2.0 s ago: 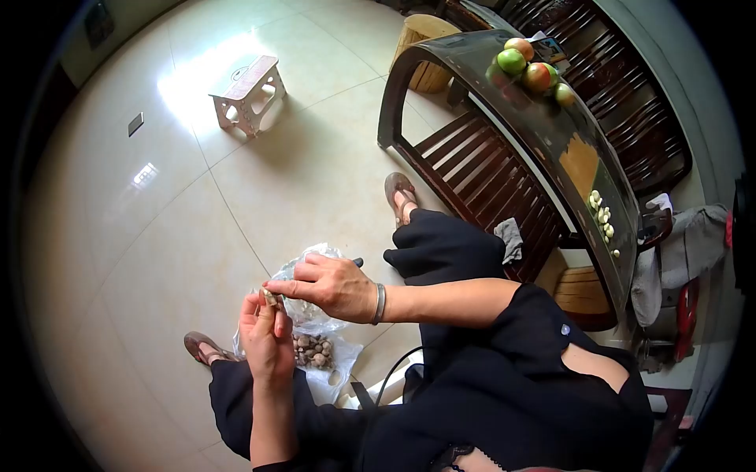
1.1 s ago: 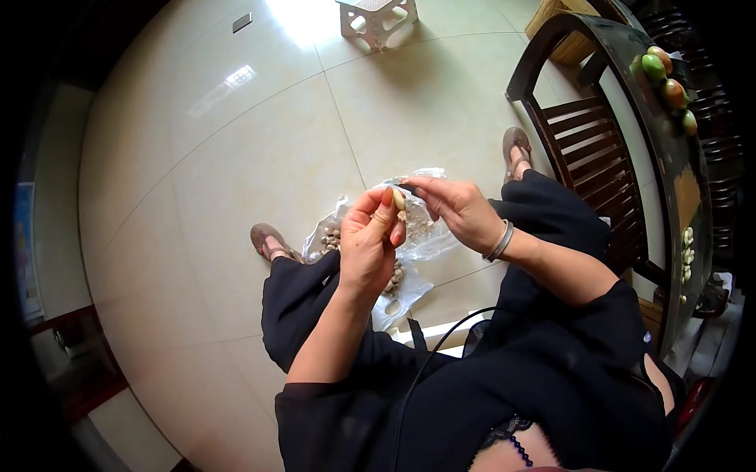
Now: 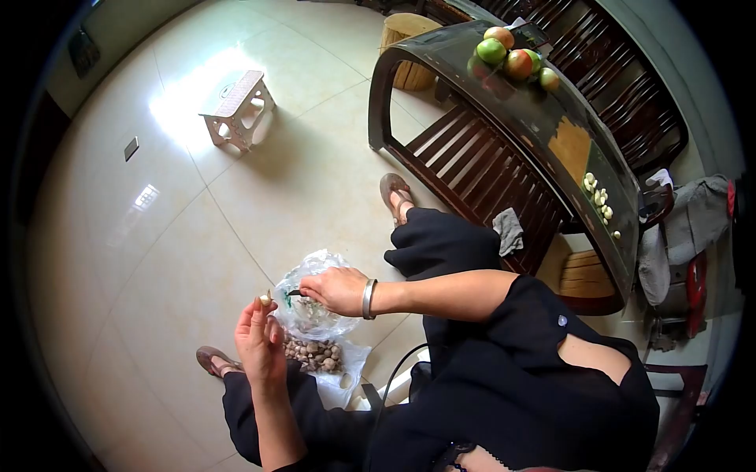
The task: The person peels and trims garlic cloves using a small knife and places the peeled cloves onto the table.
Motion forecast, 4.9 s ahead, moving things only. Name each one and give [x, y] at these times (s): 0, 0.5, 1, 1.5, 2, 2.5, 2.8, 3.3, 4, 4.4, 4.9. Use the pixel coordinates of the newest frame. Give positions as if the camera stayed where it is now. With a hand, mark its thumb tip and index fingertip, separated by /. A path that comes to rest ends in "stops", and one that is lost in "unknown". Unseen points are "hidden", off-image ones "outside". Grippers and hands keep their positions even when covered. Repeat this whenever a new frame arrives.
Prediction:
small black knife: [300, 293] [299, 283] [299, 270] [300, 276] [305, 274] [302, 263] [307, 275] [300, 279] [301, 272] stops
garlic clove: [266, 301] [279, 299] [274, 297] [281, 302] [283, 300] [269, 293] [270, 295] [279, 296] [286, 295] stops
left hand: [255, 305]/[263, 301] [274, 307]/[275, 300] [265, 304]/[267, 298] [269, 304]/[275, 300] [272, 305]/[276, 299] [261, 301]/[265, 292] [258, 301]/[263, 293] [270, 303]/[271, 299] [289, 309]/[280, 285] stops
right hand: [303, 294]/[305, 291] [282, 305]/[290, 294] [287, 291]/[281, 291] [290, 299]/[290, 295] [290, 297]/[288, 292] [288, 284]/[288, 281] [289, 291]/[292, 290] [286, 303]/[290, 289] [292, 294]/[292, 289] stops

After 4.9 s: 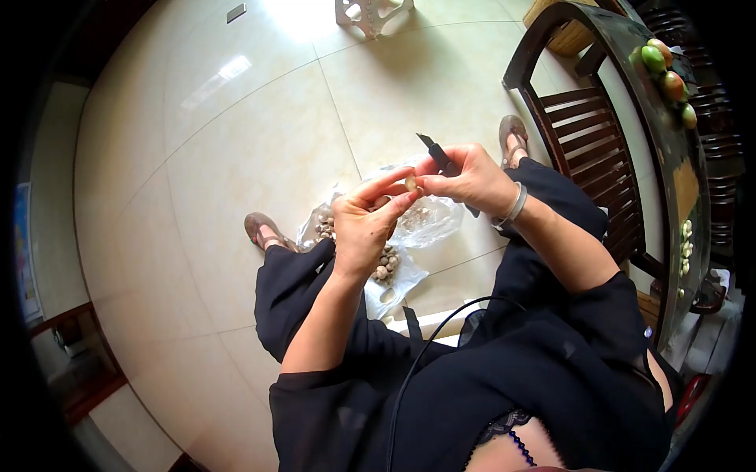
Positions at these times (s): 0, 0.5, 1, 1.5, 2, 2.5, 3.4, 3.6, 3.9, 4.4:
small black knife: [445, 163] [446, 163] [446, 163] [441, 166] [432, 175] [445, 161] stops
left hand: [412, 194]/[410, 171] [413, 195]/[411, 172] [415, 195]/[410, 172] [408, 200]/[400, 183] [414, 203]/[409, 188] [411, 197]/[408, 177] [402, 192]/[410, 183] stops
right hand: [420, 181]/[416, 175] [422, 180]/[420, 180] [423, 186]/[420, 185] [422, 191]/[418, 188] [428, 197]/[428, 189] [428, 180]/[429, 179] [426, 186]/[425, 185] stops

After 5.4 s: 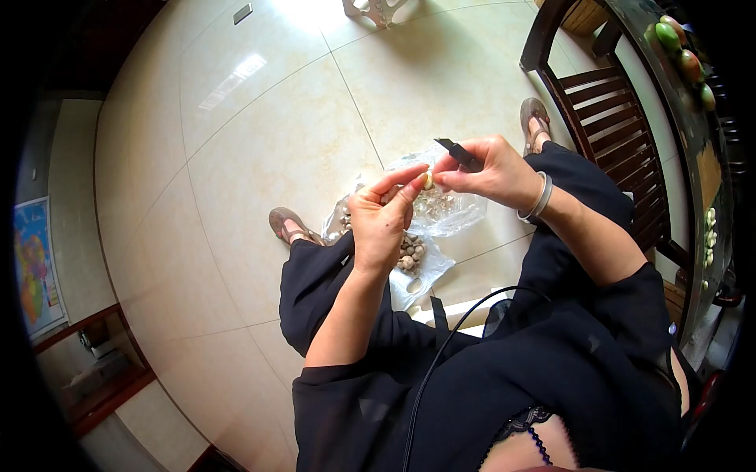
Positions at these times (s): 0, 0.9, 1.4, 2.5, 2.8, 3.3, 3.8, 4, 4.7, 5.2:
small black knife: [464, 157] [462, 159] [465, 158] [464, 164] [463, 171] [461, 170] [440, 173] [448, 175] [450, 177] [453, 181]
left hand: [418, 182]/[423, 168] [422, 185]/[426, 176] [421, 187]/[427, 177] [413, 184]/[419, 173] [413, 183]/[420, 170] [412, 180]/[418, 174] [402, 179]/[410, 169] [403, 178]/[410, 170] [408, 183]/[414, 176] [409, 185]/[415, 176]
right hand: [442, 183]/[436, 176] [443, 185]/[438, 182] [442, 180]/[438, 180] [436, 190]/[433, 173] [431, 195]/[429, 172] [430, 191]/[434, 170] [441, 175]/[447, 170] [432, 190]/[455, 175] [429, 197]/[460, 176] [429, 199]/[464, 181]

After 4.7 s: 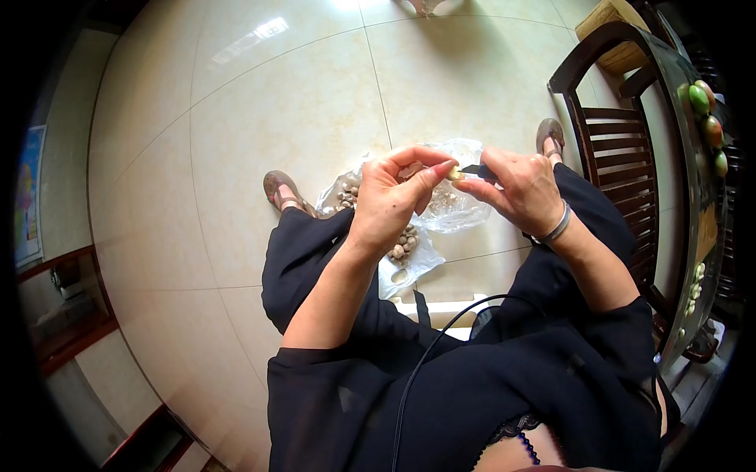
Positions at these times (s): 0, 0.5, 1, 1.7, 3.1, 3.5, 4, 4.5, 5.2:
small black knife: [484, 172] [486, 177] [485, 179] [484, 173] [483, 172] [477, 180] [495, 170] [502, 157] [490, 178]
garlic clove: [455, 173] [454, 174] [454, 172] [453, 171] [452, 167] [448, 162] [443, 158] [461, 172] [452, 172]
left hand: [446, 167]/[451, 162] [446, 169]/[452, 163] [442, 166]/[449, 159] [446, 168]/[450, 162] [437, 165]/[445, 158] [435, 161]/[439, 154] [431, 157]/[434, 150] [450, 170]/[446, 156] [440, 166]/[448, 154]
right hand: [460, 187]/[493, 174] [461, 189]/[495, 180] [458, 195]/[498, 183] [462, 181]/[495, 179] [461, 179]/[494, 174] [458, 187]/[490, 179] [471, 184]/[470, 175] [469, 160]/[470, 163] [462, 181]/[461, 162]

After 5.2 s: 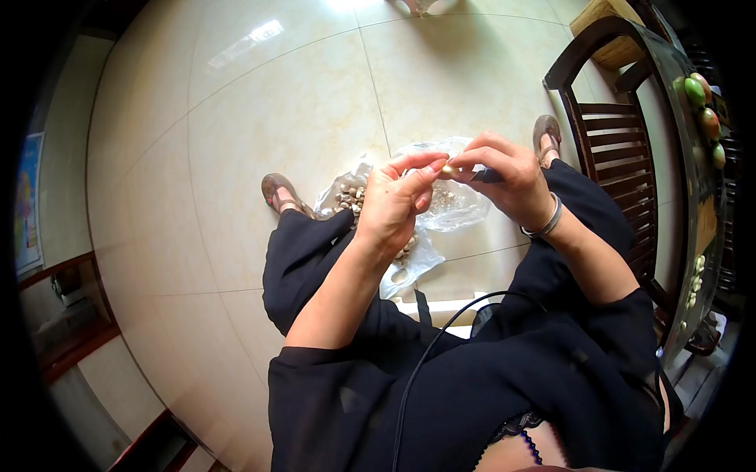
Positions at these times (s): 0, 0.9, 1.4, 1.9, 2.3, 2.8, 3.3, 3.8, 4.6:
small black knife: [487, 176] [716, 238] [684, 217] [612, 184] [496, 158] [496, 160] [473, 168] [474, 176] [467, 174]
garlic clove: [449, 170] [705, 219] [697, 272] hidden hidden hidden hidden hidden hidden
left hand: [437, 165]/[445, 153] [421, 158]/[430, 146] [424, 162]/[438, 163] [440, 175]/[449, 170] [439, 167]/[449, 161] [452, 168]/[455, 165] [441, 169]/[454, 160] [447, 170]/[459, 173] [442, 165]/[456, 171]
right hand: [459, 179]/[458, 160] [709, 223]/[708, 221] [699, 272]/[700, 277] [596, 187]/[596, 181] [471, 165]/[467, 159] [468, 168]/[466, 167] [459, 181]/[470, 168] [456, 189]/[481, 175] [449, 187]/[481, 177]

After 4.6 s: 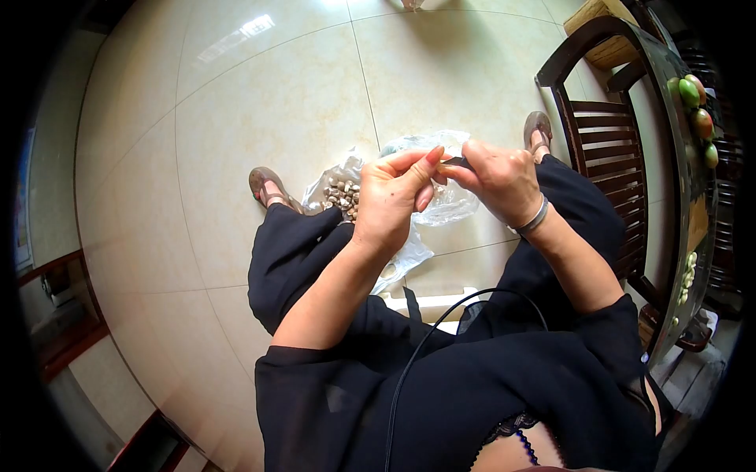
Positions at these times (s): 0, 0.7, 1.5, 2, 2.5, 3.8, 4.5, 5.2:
small black knife: [461, 163] [458, 157] [457, 155] [455, 157] [466, 155] [470, 152] [465, 146] [485, 148]
garlic clove: [441, 165] [435, 158] [443, 156] [437, 159] [433, 144] [451, 154] [434, 148] [440, 139]
left hand: [436, 152]/[450, 160] [430, 150]/[446, 157] [440, 155]/[456, 152] [432, 153]/[438, 146] [421, 140]/[429, 132] [443, 151]/[445, 148] [423, 146]/[429, 140] [426, 144]/[429, 135]
right hand: [442, 176]/[475, 166] [446, 168]/[475, 160] [448, 166]/[474, 158] [448, 168]/[480, 159] [448, 169]/[481, 160] [462, 161]/[470, 146] [461, 159]/[466, 139] [462, 154]/[466, 149]

